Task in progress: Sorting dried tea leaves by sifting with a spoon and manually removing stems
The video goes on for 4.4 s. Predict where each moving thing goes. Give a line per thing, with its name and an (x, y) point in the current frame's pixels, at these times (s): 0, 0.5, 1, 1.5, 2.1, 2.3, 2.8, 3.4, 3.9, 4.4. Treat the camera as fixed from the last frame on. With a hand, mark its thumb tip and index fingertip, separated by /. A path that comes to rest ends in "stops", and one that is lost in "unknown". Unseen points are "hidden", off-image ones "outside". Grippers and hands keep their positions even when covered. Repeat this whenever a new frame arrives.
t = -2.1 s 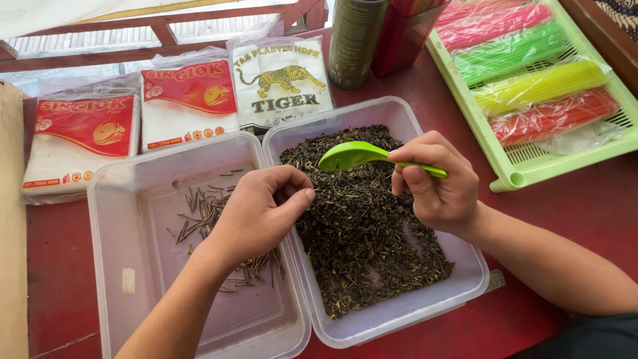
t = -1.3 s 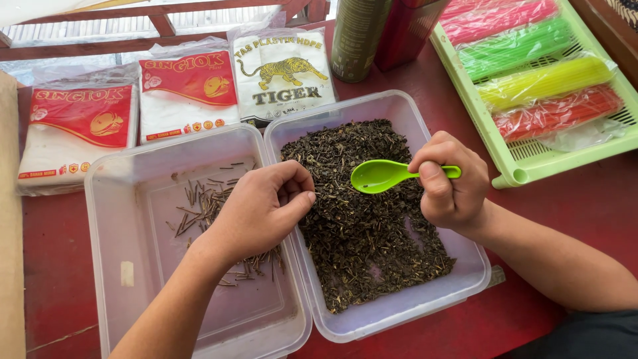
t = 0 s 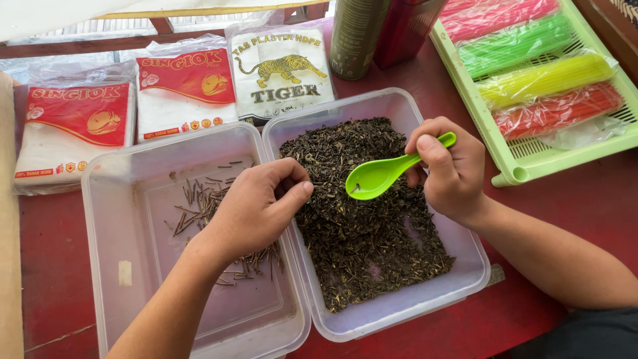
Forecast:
green plastic spoon: (391, 171) (390, 169) (389, 167) (380, 162) (373, 160) (377, 153) (367, 153) (376, 135) (371, 168) (367, 144)
left hand: (309, 183)/(309, 192) (291, 186)/(299, 198) (255, 209)/(247, 186) (333, 160)/(322, 183) (337, 178)/(325, 184) (329, 175)/(325, 183) (313, 149)/(317, 163) (311, 166)/(304, 175) (305, 164)/(300, 176) (301, 164)/(298, 177)
right hand: (424, 133)/(409, 152) (423, 137)/(409, 155) (423, 141)/(409, 152) (418, 140)/(398, 150) (413, 148)/(391, 153) (420, 144)/(397, 146) (399, 147)/(385, 144) (412, 142)/(393, 131) (395, 187)/(373, 174) (393, 167)/(374, 137)

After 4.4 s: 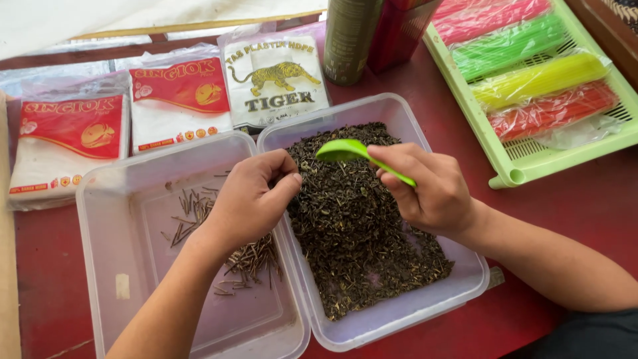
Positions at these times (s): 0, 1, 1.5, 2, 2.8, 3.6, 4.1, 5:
green plastic spoon: (362, 155) (366, 164) (374, 161) (373, 162) (374, 159) (370, 172) (365, 176) (370, 169)
left hand: (297, 175)/(294, 188) (302, 174)/(299, 187) (304, 180)/(308, 188) (302, 180)/(309, 182) (257, 201)/(248, 213) (328, 186)/(316, 188) (332, 197)/(314, 194) (314, 187)/(319, 189)
right hand: (388, 177)/(369, 147) (397, 159)/(378, 161) (413, 149)/(392, 155) (413, 149)/(392, 154) (410, 146)/(390, 154) (403, 161)/(381, 167) (401, 170)/(380, 171) (405, 161)/(385, 162)

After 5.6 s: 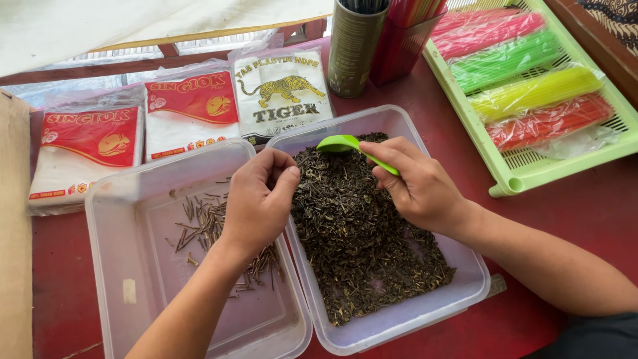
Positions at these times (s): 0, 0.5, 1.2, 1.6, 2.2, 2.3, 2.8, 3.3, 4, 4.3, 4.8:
green plastic spoon: (355, 148) (359, 155) (358, 155) (364, 158) (369, 151) (364, 153) (365, 140) (364, 175) (370, 161) (364, 170) (378, 176)
left hand: (294, 169)/(299, 174) (272, 162)/(274, 166) (282, 174)/(280, 178) (281, 171)/(279, 175) (296, 189)/(297, 188) (296, 189)/(298, 187) (297, 187)/(297, 189) (296, 183)/(296, 186) (296, 179)/(295, 183) (298, 181)/(297, 184) (300, 190)/(298, 190)
right hand: (379, 164)/(362, 144) (384, 165)/(368, 151) (383, 164)/(367, 151) (387, 168)/(371, 153) (389, 171)/(375, 152) (381, 171)/(367, 154) (387, 165)/(372, 144) (388, 189)/(367, 178) (389, 183)/(374, 171) (379, 178)/(364, 166) (402, 186)/(385, 175)

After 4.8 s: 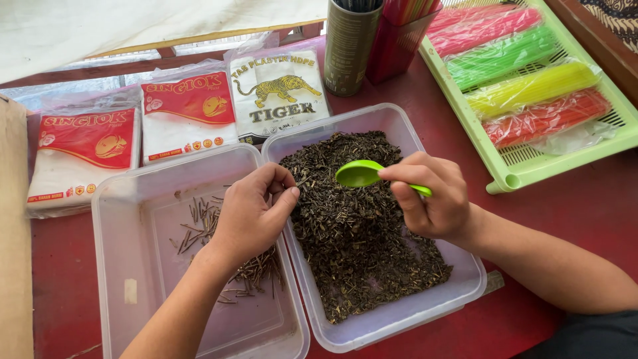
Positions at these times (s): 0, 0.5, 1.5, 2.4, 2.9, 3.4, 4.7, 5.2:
green plastic spoon: (374, 176) (381, 187) (375, 159) (390, 192) (390, 170) (396, 202) (398, 182) (387, 173)
right hand: (397, 185)/(380, 174) (402, 183)/(389, 183) (385, 168)/(378, 161) (400, 178)/(395, 183) (405, 176)/(399, 172) (398, 183)/(400, 188) (423, 146)/(407, 163) (415, 150)/(400, 156)

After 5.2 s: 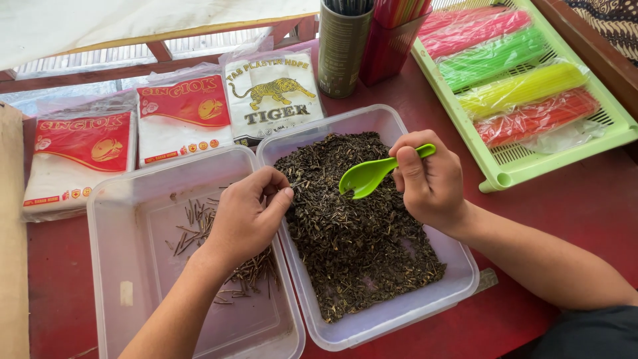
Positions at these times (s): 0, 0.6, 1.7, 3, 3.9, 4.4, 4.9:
green plastic spoon: (380, 172) (376, 170) (373, 169) (360, 171) (371, 163) (370, 152) (362, 193)
left hand: (290, 190)/(289, 193) (288, 192)/(288, 193) (311, 198)/(299, 205) (308, 189)/(312, 190) (307, 190)/(309, 192) stops
right hand: (407, 148)/(393, 155) (403, 151)/(390, 154) (403, 145)/(389, 152) (372, 176)/(361, 171) (377, 181)/(366, 166) (370, 161)/(367, 156) (380, 202)/(363, 198)

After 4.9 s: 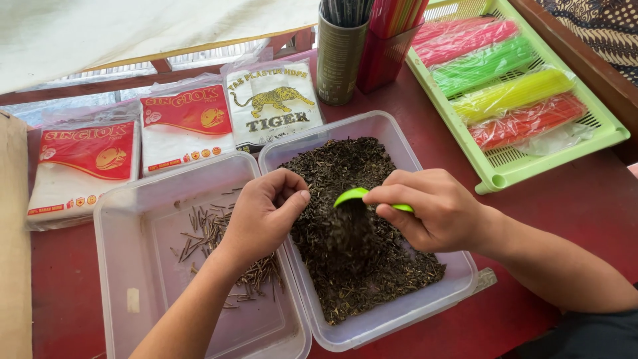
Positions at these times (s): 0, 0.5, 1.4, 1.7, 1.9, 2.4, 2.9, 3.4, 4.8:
green plastic spoon: (363, 196) (378, 158) (374, 174) (375, 180) (372, 180) (394, 176) (401, 197) (376, 180) (335, 187)
left hand: (305, 193)/(309, 196) (306, 194)/(310, 196) (308, 194)/(312, 197) (306, 193)/(310, 195) (305, 192)/(309, 194) (302, 189)/(305, 192) (302, 188)/(304, 189) (295, 182)/(300, 183) (290, 180)/(295, 182)
right hand: (381, 204)/(364, 201) (388, 163)/(381, 153) (371, 158)/(368, 171) (392, 168)/(378, 178) (392, 189)/(374, 181) (397, 151)/(399, 160) (391, 156)/(403, 170) (384, 149)/(375, 163) (368, 187)/(346, 189)

